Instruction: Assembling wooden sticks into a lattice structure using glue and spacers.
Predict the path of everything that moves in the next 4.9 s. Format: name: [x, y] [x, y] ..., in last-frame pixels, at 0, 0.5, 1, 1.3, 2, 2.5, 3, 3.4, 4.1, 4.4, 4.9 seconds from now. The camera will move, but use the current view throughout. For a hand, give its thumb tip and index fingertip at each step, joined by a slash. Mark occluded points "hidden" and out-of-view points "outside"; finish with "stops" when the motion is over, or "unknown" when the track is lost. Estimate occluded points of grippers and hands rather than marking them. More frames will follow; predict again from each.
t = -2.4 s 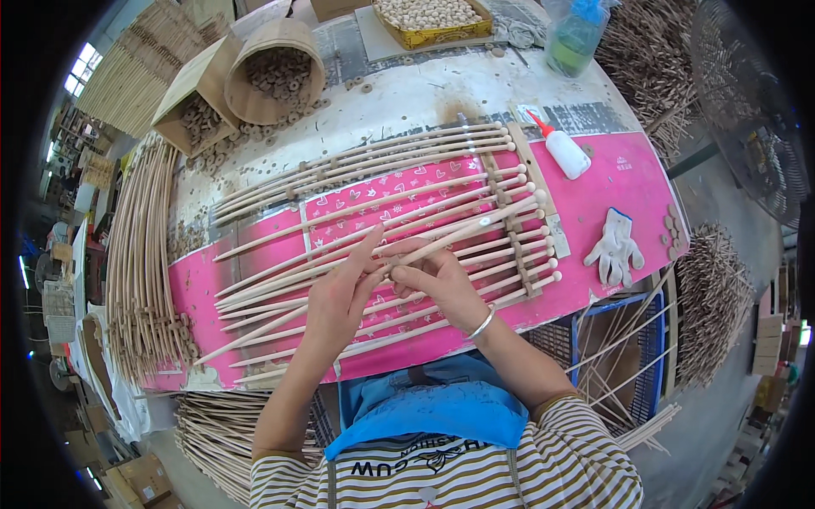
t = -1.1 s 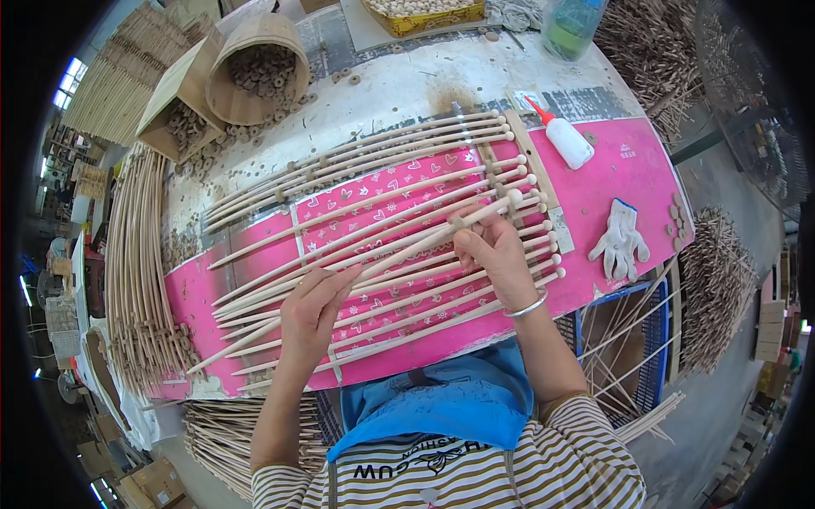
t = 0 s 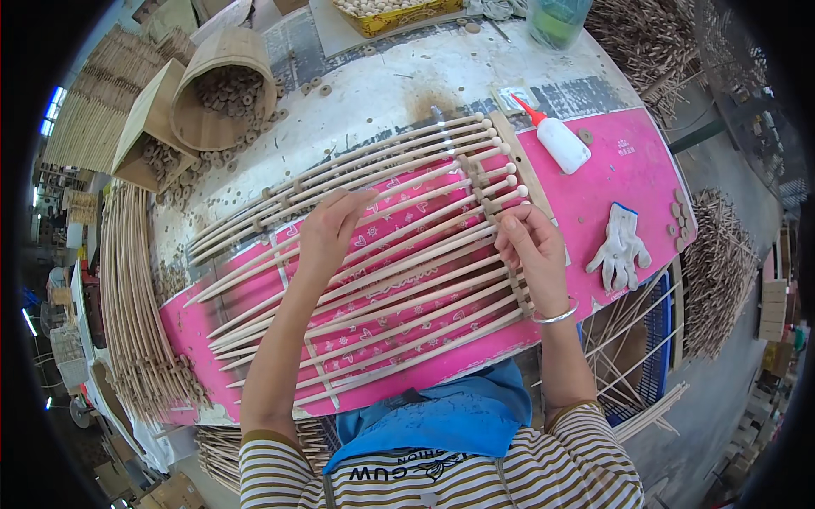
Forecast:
ball-tipped wooden stick with spacer ring: [344, 219] [361, 208] [359, 205] [360, 208] [340, 213] stops
ball-tipped wooden stick with spacer ring: [337, 188] [337, 188] [337, 188] [337, 188] [347, 190] [341, 187] [352, 262] [345, 277] [348, 307] [339, 321] [339, 315]
thin wooden stick: [329, 164] [329, 164] [329, 164] [329, 164] [329, 164] [328, 163] [317, 130] stops
left hand: [363, 211]/[372, 196] [377, 201]/[385, 189] [371, 204]/[382, 190] [374, 205]/[384, 191] [345, 207]/[353, 187] [332, 199]/[348, 181] [290, 302]/[279, 261] [274, 339]/[264, 321] [346, 326]/[337, 285] [331, 340]/[331, 308] [330, 336]/[335, 310]
right hand: [507, 217]/[500, 222] [519, 199]/[509, 198] [473, 168]/[469, 158] [475, 169]/[472, 159] [525, 147]/[519, 139] [507, 189]/[499, 182] [451, 209]/[433, 211] [474, 209]/[454, 211] [372, 303]/[361, 282] [409, 276]/[399, 259] [423, 274]/[414, 259]

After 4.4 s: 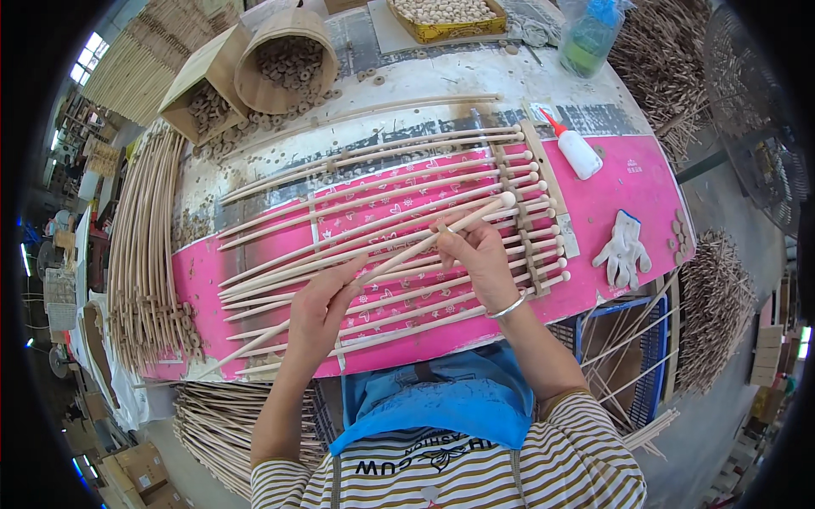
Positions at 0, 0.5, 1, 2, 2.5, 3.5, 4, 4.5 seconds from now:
ball-tipped wooden stick with spacer ring: [363, 279] [364, 272] [372, 270] [393, 197] [399, 196] [374, 204] stops
ball-tipped wooden stick with spacer ring: [364, 158] [364, 158] [364, 158] [364, 158] [364, 158] [371, 168] [374, 236] [363, 265]
left hand: [355, 289]/[362, 257] [356, 285]/[366, 260] [363, 281]/[373, 258] [415, 197]/[426, 184] [418, 199]/[429, 186] [370, 168]/[378, 157] [342, 235]/[352, 201] [358, 285]/[353, 254]
right hand: [442, 235]/[432, 223] [454, 234]/[446, 224] [462, 230]/[458, 231] [555, 191]/[544, 207] [554, 196]/[543, 206] [542, 196]/[530, 203] [477, 182]/[458, 187] [409, 232]/[394, 240]

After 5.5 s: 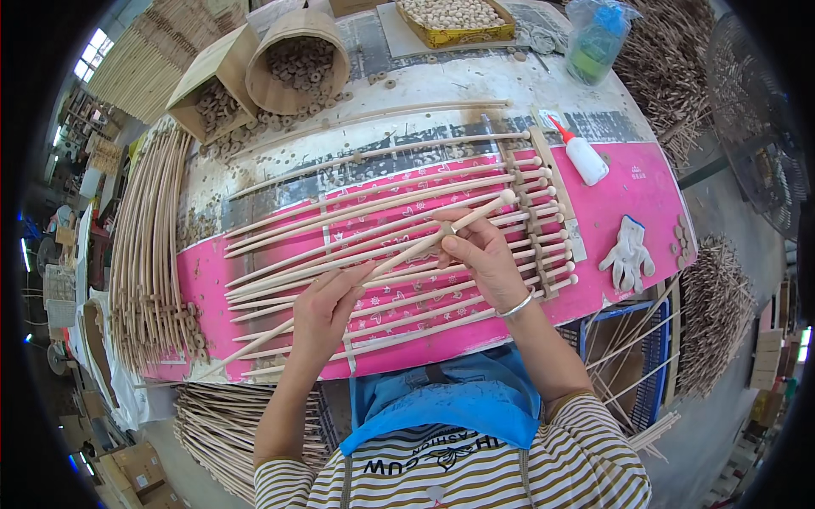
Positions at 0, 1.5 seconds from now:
ball-tipped wooden stick with spacer ring: [368, 276] [393, 183]
left hand: [360, 289]/[368, 263] [408, 185]/[419, 172]
right hand: [448, 231]/[440, 217] [529, 192]/[520, 201]

